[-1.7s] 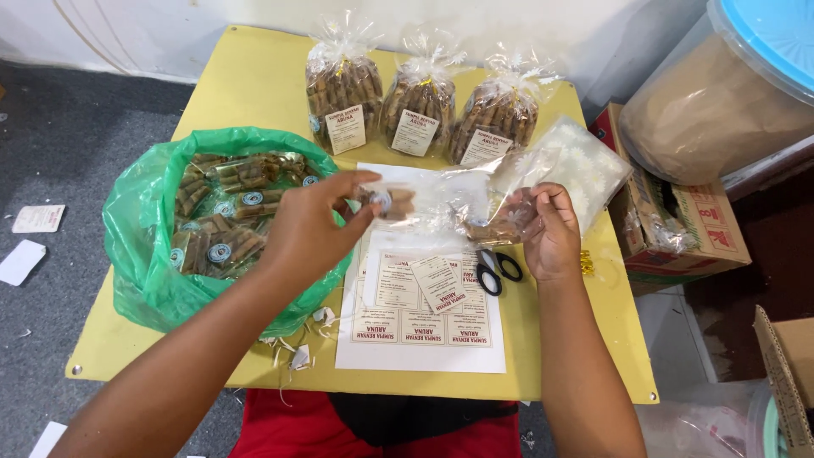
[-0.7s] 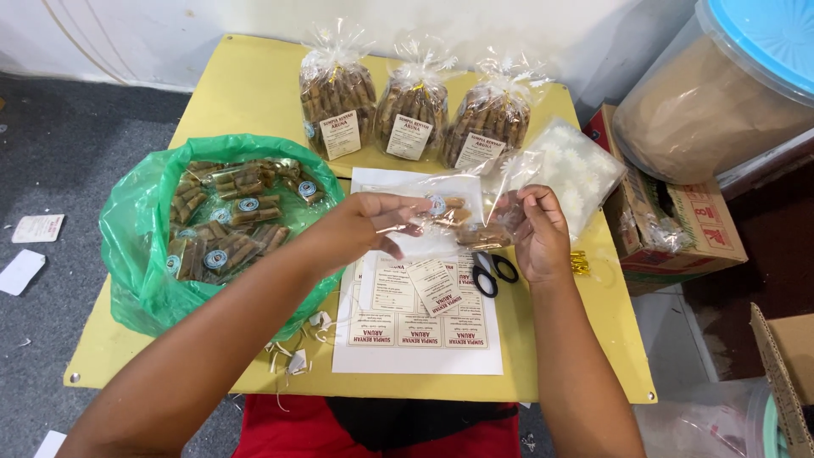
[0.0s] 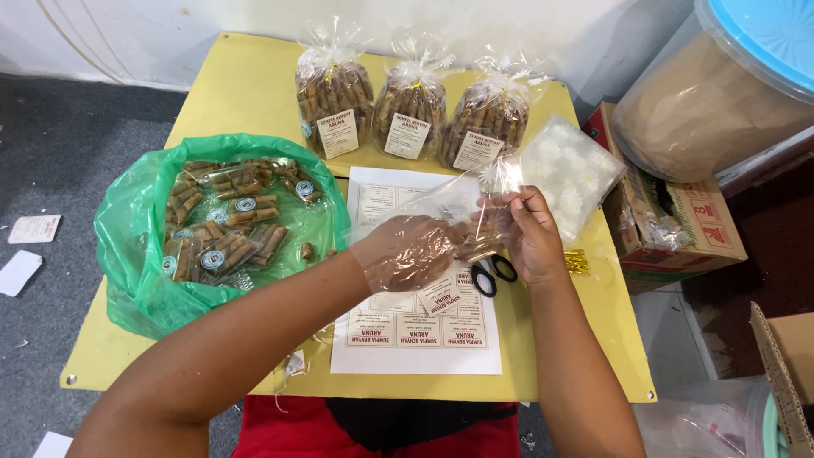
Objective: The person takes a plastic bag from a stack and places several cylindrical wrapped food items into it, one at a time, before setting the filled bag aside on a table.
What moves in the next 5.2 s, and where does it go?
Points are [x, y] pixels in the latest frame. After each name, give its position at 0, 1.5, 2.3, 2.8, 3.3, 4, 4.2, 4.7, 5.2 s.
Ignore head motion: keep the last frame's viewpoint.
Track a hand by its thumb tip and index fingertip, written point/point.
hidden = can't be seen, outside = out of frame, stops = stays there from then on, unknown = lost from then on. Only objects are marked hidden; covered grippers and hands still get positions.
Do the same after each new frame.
clear plastic bag: [445, 229] [454, 222] [463, 217] [463, 219] stops
wrapped packet of snack rolls: [471, 234] [484, 228] stops
left hand: [460, 252]/[451, 241] [428, 253]/[441, 227] [292, 203]/[242, 152] [281, 177]/[243, 155] [307, 209]/[305, 167] [268, 206]/[236, 172] [261, 237]/[204, 178] [250, 234]/[236, 166] [221, 297]/[234, 185]
right hand: [517, 200]/[506, 201] [533, 197]/[524, 196] [536, 196]/[526, 196] [533, 196]/[525, 196] [530, 197]/[521, 197] stops

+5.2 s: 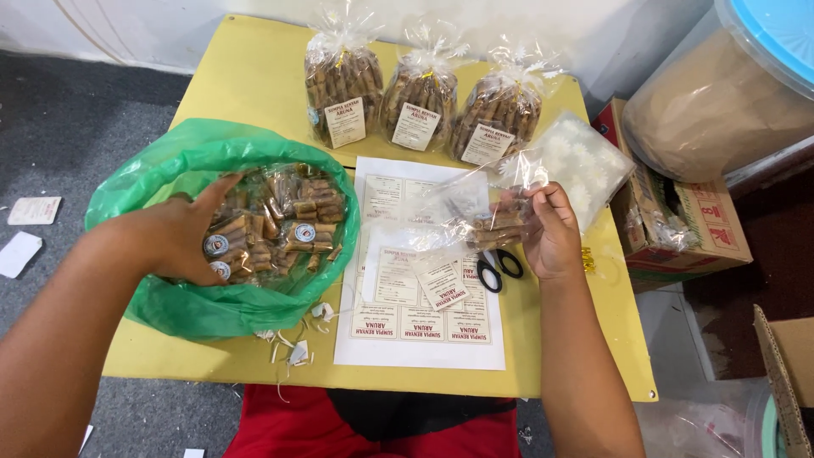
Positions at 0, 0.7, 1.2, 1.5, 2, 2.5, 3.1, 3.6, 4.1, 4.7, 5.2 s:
clear plastic bag: [466, 214] [464, 212] [466, 210] [459, 206] [458, 207] [456, 205] [458, 208] [447, 217] [448, 216] [450, 206] [451, 207]
wrapped packet of snack rolls: hidden [277, 195] [276, 188] [327, 200] [336, 203] [400, 199] [466, 209] [483, 212] [488, 211] stops
wrapped packet of snack rolls: [495, 237] [494, 235] [496, 233] [498, 233] [499, 232] [491, 233] [487, 239] [479, 242] [483, 242] [494, 238] [493, 239]
left hand: [225, 286]/[240, 172] [298, 231]/[296, 181] [273, 172]/[273, 151] [321, 198]/[322, 180] [329, 181]/[338, 174] [371, 207]/[380, 189] [433, 201]/[450, 188] [451, 221]/[455, 217] [454, 230]/[458, 213] [287, 221]/[289, 211] [303, 247]/[285, 227]
right hand: [537, 196]/[533, 197] [540, 192]/[530, 195] [543, 190]/[533, 190] [547, 188]/[537, 188] [549, 188]/[539, 187] [540, 189]/[531, 190] [537, 192]/[529, 190] [525, 197]/[515, 196] [531, 195]/[522, 194] [541, 191]/[533, 188] [541, 191]/[532, 188]

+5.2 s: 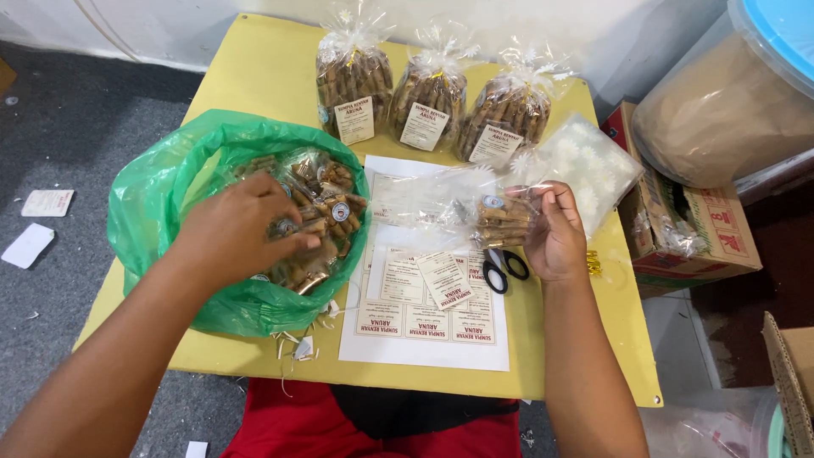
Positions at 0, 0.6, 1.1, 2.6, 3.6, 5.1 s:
clear plastic bag: [460, 207] [458, 207] [459, 207] [453, 220] [450, 222] [460, 209]
wrapped packet of snack rolls: [300, 237] [332, 262] [377, 219] [483, 217] [491, 217] [504, 202]
left hand: [313, 243]/[296, 223] [329, 275]/[316, 252] [366, 224]/[374, 209] [473, 235]/[484, 205] [481, 223]/[489, 204] [316, 225]/[299, 189]
right hand: [550, 193]/[542, 190] [551, 193]/[543, 191] [551, 191]/[542, 189] [530, 198]/[520, 192] [527, 199]/[515, 188] [544, 192]/[535, 183]

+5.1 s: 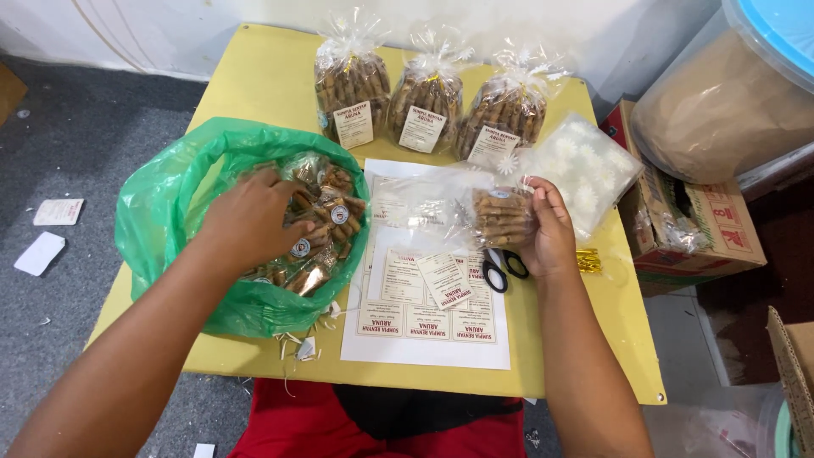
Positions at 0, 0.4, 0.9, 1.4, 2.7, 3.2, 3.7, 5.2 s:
clear plastic bag: [458, 209] [458, 208] [457, 202] [457, 204] [452, 214] [452, 214] [441, 223] [444, 225]
wrapped packet of snack rolls: [337, 215] [336, 211] [328, 187] [393, 192] [428, 202] [438, 199] [469, 202] [479, 212]
left hand: [315, 226]/[299, 192] [338, 222]/[333, 199] [315, 201]/[318, 153] [366, 200]/[364, 182] [404, 206]/[408, 197] [412, 215]/[408, 206] [443, 226]/[453, 198] [484, 233]/[470, 211]
right hand: [540, 191]/[531, 182] [538, 190]/[529, 180] [545, 188]/[537, 177] [537, 190]/[528, 179] [528, 194]/[517, 185] [524, 195]/[514, 187] [525, 197]/[515, 195] [505, 209]/[504, 195]

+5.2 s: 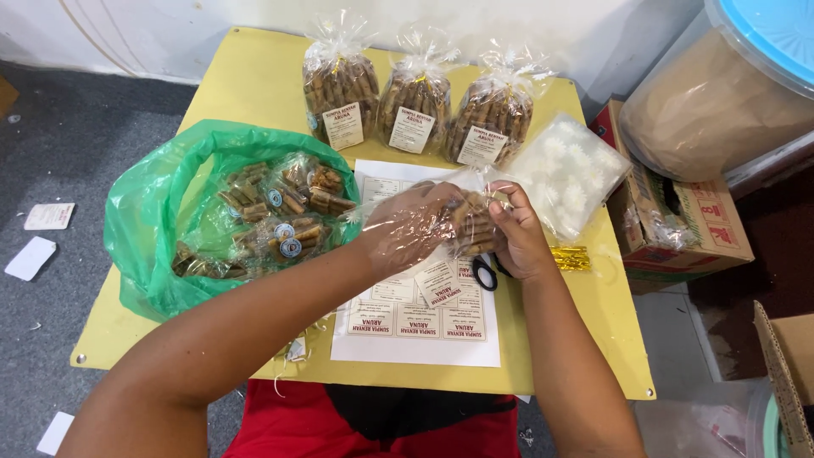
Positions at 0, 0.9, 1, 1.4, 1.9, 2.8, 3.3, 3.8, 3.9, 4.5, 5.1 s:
clear plastic bag: [435, 223] [429, 223] [430, 223] [430, 224] [431, 218] [423, 224] [430, 220] [439, 208] stops
wrapped packet of snack rolls: [468, 209] [467, 209] [471, 210] [470, 205] [468, 204] [460, 207] [463, 206] [475, 197] stops
wrapped packet of snack rolls: [287, 230] [287, 230] [287, 230] [287, 230] [287, 230] [287, 230] [287, 230] [287, 230] [287, 230] [289, 237] [318, 204]
left hand: [472, 229]/[459, 208] [454, 192]/[465, 193] [453, 190]/[465, 187] [447, 207]/[470, 184] [419, 221]/[473, 192] [419, 210]/[432, 196] [392, 229]/[429, 206] [324, 211]/[341, 212] [299, 215]/[301, 210] [291, 227]/[288, 223] [329, 201]/[339, 169]
right hand: [494, 206]/[493, 192] [501, 197]/[492, 193] [503, 196]/[495, 195] [502, 196]/[491, 191] [511, 194]/[499, 193] [501, 199]/[491, 186] [508, 196]/[498, 185] [519, 191]/[510, 180] stops

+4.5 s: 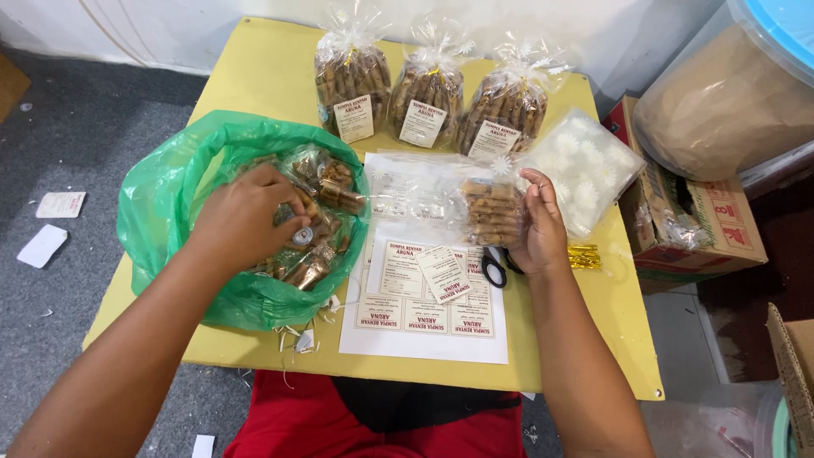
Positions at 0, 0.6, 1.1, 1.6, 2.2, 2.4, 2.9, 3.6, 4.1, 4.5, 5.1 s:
wrapped packet of snack rolls: [303, 230] [340, 197] [436, 188] [482, 190] [480, 191] [477, 192] [484, 191] [496, 175] stops
wrapped packet of snack rolls: hidden hidden hidden hidden hidden hidden hidden [308, 234] [301, 232] [293, 215] [336, 202]
left hand: [301, 220]/[297, 216] [341, 195]/[351, 163] [422, 192]/[442, 175] [452, 180]/[455, 182] [419, 198]/[433, 186] [427, 195]/[438, 187] [438, 198]/[450, 195] [329, 206]/[330, 204] [301, 245]/[299, 227] [300, 215]/[302, 209] [325, 206]/[321, 197]

